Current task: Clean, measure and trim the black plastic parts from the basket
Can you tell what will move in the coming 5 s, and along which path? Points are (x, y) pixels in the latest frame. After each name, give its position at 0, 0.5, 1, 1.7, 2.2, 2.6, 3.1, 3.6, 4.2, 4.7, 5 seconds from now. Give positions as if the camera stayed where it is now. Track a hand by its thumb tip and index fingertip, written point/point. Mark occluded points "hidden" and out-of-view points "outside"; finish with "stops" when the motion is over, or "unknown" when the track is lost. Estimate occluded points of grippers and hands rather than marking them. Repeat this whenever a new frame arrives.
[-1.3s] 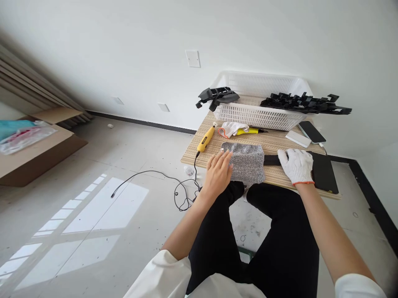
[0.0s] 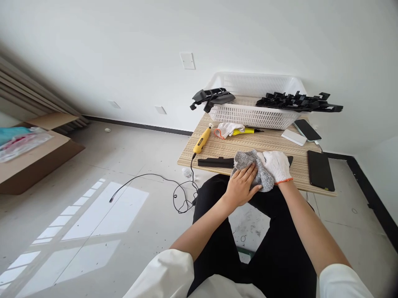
gray cleaning cloth: (254, 168) (223, 161) (230, 160) (255, 160) (254, 154) (254, 154) (244, 161) (243, 163) (272, 167) (268, 162) (267, 164)
long black plastic part: (229, 163) (253, 162) (257, 164) (237, 163) (235, 164) (228, 163) (278, 166) (278, 174) (244, 166) (243, 167) (252, 173)
left hand: (262, 186)/(258, 167) (224, 172)/(220, 157) (234, 166)/(227, 162) (262, 170)/(262, 164) (260, 165)/(262, 165) (255, 168)/(256, 156) (231, 164)/(230, 159) (230, 161)/(228, 162) (233, 159)/(228, 162) (236, 166)/(227, 162) (238, 174)/(233, 161)
right hand: (258, 153)/(264, 159) (269, 154)/(274, 162) (270, 153)/(273, 162) (279, 155)/(272, 152) (250, 167)/(252, 154) (259, 165)/(261, 153) (248, 169)/(250, 153) (248, 178)/(253, 160) (273, 173)/(281, 161) (278, 158)/(281, 164) (284, 155)/(283, 168)

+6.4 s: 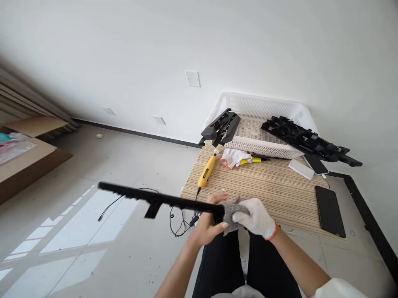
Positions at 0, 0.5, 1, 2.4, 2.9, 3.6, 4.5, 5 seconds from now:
gray cleaning cloth: (233, 215) (254, 168) (215, 180) stops
long black plastic part: (171, 201) (93, 193) (228, 206) (243, 177) (246, 180) (249, 175) (250, 169) (248, 172)
black caliper: hidden hidden (260, 157) (263, 169) (288, 168) (260, 176) (255, 176) (253, 176)
left hand: (226, 222)/(225, 198) (167, 213)/(172, 215) (233, 230)/(232, 219) (249, 186)/(246, 176) (254, 188)/(249, 179) (255, 193)/(250, 184) (252, 195)/(250, 180) (254, 194)/(251, 185)
right hand: (233, 214)/(240, 219) (251, 183)/(251, 182) (267, 165)/(268, 156) (269, 171)/(264, 162) (280, 165)/(273, 160) (260, 169)/(254, 181) (254, 169)/(250, 181) (256, 175)/(254, 177)

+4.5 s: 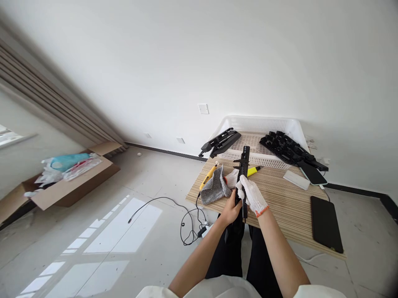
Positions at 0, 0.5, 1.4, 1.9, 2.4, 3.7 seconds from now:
long black plastic part: (242, 177) (240, 180) (239, 189) (241, 185) stops
black caliper: (244, 182) (243, 182) (269, 193) stops
smartphone with charging cable: (313, 174) (313, 174) (313, 174) (316, 171) (319, 168) (374, 213)
left hand: (243, 200)/(242, 187) (244, 199)/(243, 192) (245, 197)/(241, 197) stops
right hand: (240, 175)/(238, 186) (242, 180)/(242, 183) (305, 179)/(313, 177) unknown

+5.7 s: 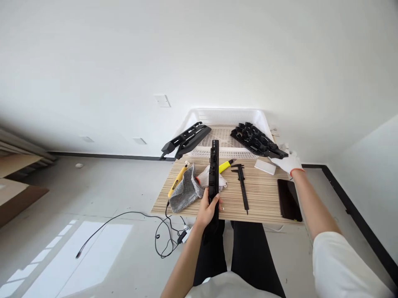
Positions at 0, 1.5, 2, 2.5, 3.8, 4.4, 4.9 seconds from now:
black caliper: (243, 185) (220, 178) (221, 177) (218, 178) stops
right hand: (271, 159)/(283, 152) (221, 189)/(219, 191) (221, 188)/(219, 191) (220, 189)/(218, 191) (219, 179)/(222, 181) (211, 187)/(217, 180) (215, 188)/(221, 187)

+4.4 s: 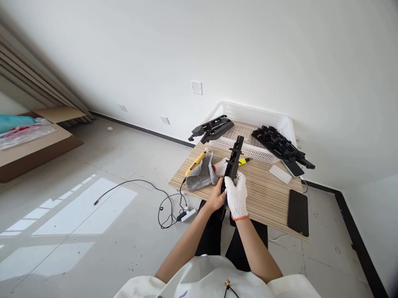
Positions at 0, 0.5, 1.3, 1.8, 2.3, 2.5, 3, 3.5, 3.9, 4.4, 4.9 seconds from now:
black caliper: (234, 168) (237, 169) (236, 169) (234, 166) (236, 157) stops
right hand: (228, 177)/(234, 173) (233, 179)/(237, 181) (231, 178)/(233, 171) (230, 174)/(240, 165) (234, 162)/(240, 156) (234, 163)/(240, 161) (235, 163)/(240, 166) (235, 164)/(237, 158) (235, 163)/(237, 157) (237, 164)/(241, 156) (236, 164)/(241, 155)

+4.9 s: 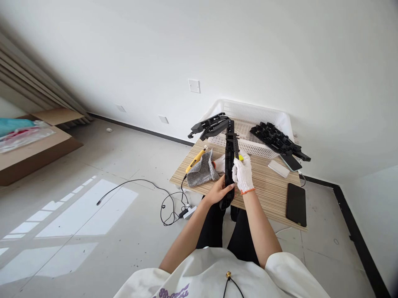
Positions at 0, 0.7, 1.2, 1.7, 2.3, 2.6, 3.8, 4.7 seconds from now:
long black plastic part: (229, 163) (228, 163) (229, 163) (228, 162) (229, 162) (227, 159) hidden (234, 156)
black caliper: (236, 152) (235, 150) (236, 150) (233, 150) (235, 149) (239, 151) (228, 176) (232, 173)
right hand: (235, 159)/(239, 151) (233, 156)/(238, 148) (233, 154)/(238, 155) (230, 154)/(234, 155) (234, 155)/(238, 146) (238, 161)/(241, 154) (228, 188)/(229, 187) (234, 180)/(239, 171)

